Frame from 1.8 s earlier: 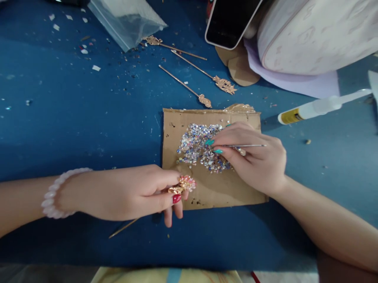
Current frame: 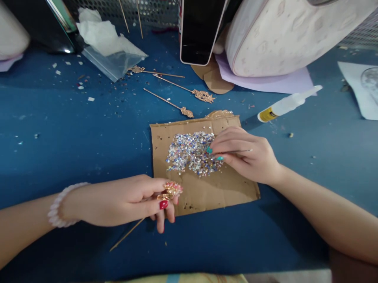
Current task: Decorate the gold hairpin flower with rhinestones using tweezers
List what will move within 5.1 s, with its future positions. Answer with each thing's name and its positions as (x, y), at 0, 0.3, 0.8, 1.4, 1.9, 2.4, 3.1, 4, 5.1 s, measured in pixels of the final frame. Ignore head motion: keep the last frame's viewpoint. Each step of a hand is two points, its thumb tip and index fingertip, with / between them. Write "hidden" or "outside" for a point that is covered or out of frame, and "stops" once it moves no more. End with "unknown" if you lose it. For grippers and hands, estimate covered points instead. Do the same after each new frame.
gold hairpin with pink flower: (165, 196) (165, 196) (165, 189) (165, 188) (166, 185) (166, 184) (166, 185) (166, 184) (166, 178)
metal tweezers: (229, 153) (231, 155) (228, 159) (230, 158) (230, 162) (231, 164) (230, 161) (231, 164) (216, 196)
left hand: (174, 205)/(173, 211) (174, 206)/(172, 213) (173, 200)/(176, 199) (173, 199)/(178, 197) (178, 192)/(185, 192) (175, 187)/(186, 190) (172, 186)/(183, 191) (176, 186)/(183, 191) (177, 190)/(184, 184)
right hand: (212, 152)/(209, 158) (216, 156)/(210, 163) (214, 159)/(210, 166) (213, 159)/(212, 165) (212, 159)/(210, 166) (213, 163)/(210, 167) (212, 161)/(209, 167) (212, 164)/(210, 169) (194, 195)/(198, 200)

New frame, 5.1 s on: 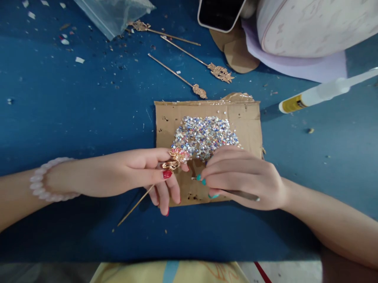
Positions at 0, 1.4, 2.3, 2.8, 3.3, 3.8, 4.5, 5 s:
gold hairpin with pink flower: (170, 165) (171, 170) (171, 173) stops
metal tweezers: (227, 190) (245, 193) (239, 196) (241, 197) (239, 198) (239, 197) (259, 185) (256, 143)
left hand: (183, 180)/(188, 173) (181, 187)/(188, 181) (184, 192)/(202, 184) (183, 191)/(199, 186) (183, 192)/(204, 185) (184, 191)/(203, 185) (181, 190)/(185, 186) (182, 192)/(177, 193)
right hand: (202, 187)/(205, 192) (206, 192)/(205, 188) (201, 185)/(199, 186) (204, 189)/(201, 189) (201, 191)/(198, 188) (203, 189)/(198, 189) (215, 188)/(213, 187) (228, 145)/(217, 151)

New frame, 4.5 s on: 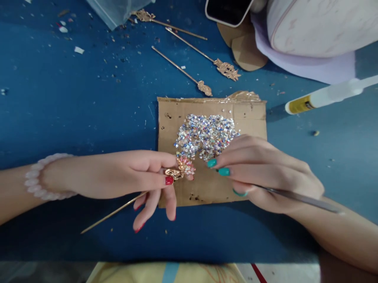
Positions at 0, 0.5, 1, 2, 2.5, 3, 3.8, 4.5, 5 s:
gold hairpin with pink flower: (173, 174) (172, 175) (172, 176) (166, 170) (140, 135) (149, 148) (150, 146) (150, 150) (152, 152)
metal tweezers: (269, 189) (265, 145) (253, 146) (254, 96) (244, 107) (255, 106) (255, 111) (252, 133) (245, 128)
left hand: (183, 191)/(187, 186) (184, 192)/(179, 193) (182, 187)/(178, 192) (179, 193)/(173, 182) (158, 148)/(158, 148) (165, 161)/(160, 161) (160, 160)/(159, 156) (164, 167)/(158, 159) (165, 172)/(158, 162)
right hand: (221, 191)/(218, 189) (234, 146)/(222, 151) (231, 147)/(219, 152) (248, 86)/(237, 93) (233, 106)/(227, 109) (243, 107)/(233, 104) (245, 115)/(231, 110) (240, 150)/(220, 136) (224, 136)/(219, 132)

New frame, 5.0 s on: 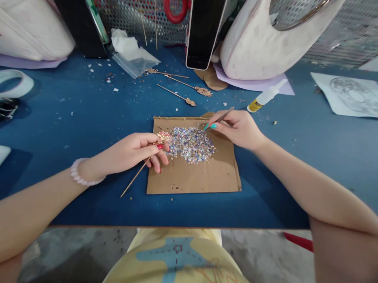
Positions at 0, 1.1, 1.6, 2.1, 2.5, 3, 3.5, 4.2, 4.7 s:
metal tweezers: (218, 120) (210, 126) (207, 123) (207, 122) (204, 127) (205, 130) (208, 130) (206, 131) (205, 130)
right hand: (205, 125)/(205, 128) (202, 128)/(197, 133) (197, 124)/(196, 134) (197, 124)/(195, 131) (194, 129)/(193, 137) (195, 133)/(189, 136) (198, 131)/(195, 140) (196, 131)/(194, 141) (194, 131)/(194, 143)

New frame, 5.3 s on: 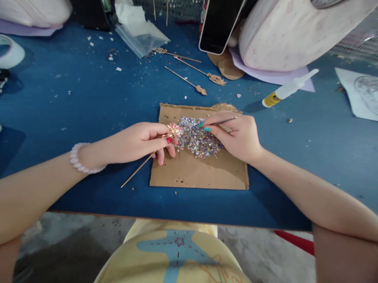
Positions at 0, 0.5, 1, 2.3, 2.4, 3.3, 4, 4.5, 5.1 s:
metal tweezers: (217, 123) (215, 122) (216, 122) (214, 121) (214, 121) (214, 121) (215, 120) (211, 146) (212, 147)
right hand: (203, 123)/(201, 135) (203, 122)/(199, 131) (204, 123)/(199, 132) (201, 122)/(196, 127) (202, 121)/(196, 127) (202, 122)/(196, 128) (201, 121)/(196, 128) (196, 148)/(194, 156) (195, 151)/(194, 157)

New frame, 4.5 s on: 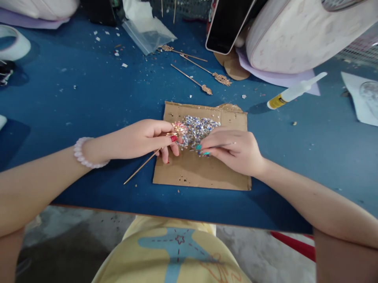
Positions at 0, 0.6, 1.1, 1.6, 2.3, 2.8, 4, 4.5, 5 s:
metal tweezers: (216, 146) (216, 146) (219, 146) (226, 125) (223, 125) (224, 124) (225, 130) (218, 130) (218, 130)
left hand: (181, 144)/(176, 148) (177, 146)/(172, 149) (176, 147)/(171, 151) (175, 145)/(173, 151) (174, 147)/(174, 151) (175, 147)/(174, 150) stops
right hand: (201, 147)/(198, 155) (199, 150)/(197, 156) (201, 146)/(199, 153) (212, 123)/(205, 132) (209, 124)/(202, 134) (211, 123)/(205, 133) (209, 130)/(204, 137) (203, 127)/(197, 137) (204, 129)/(200, 140)

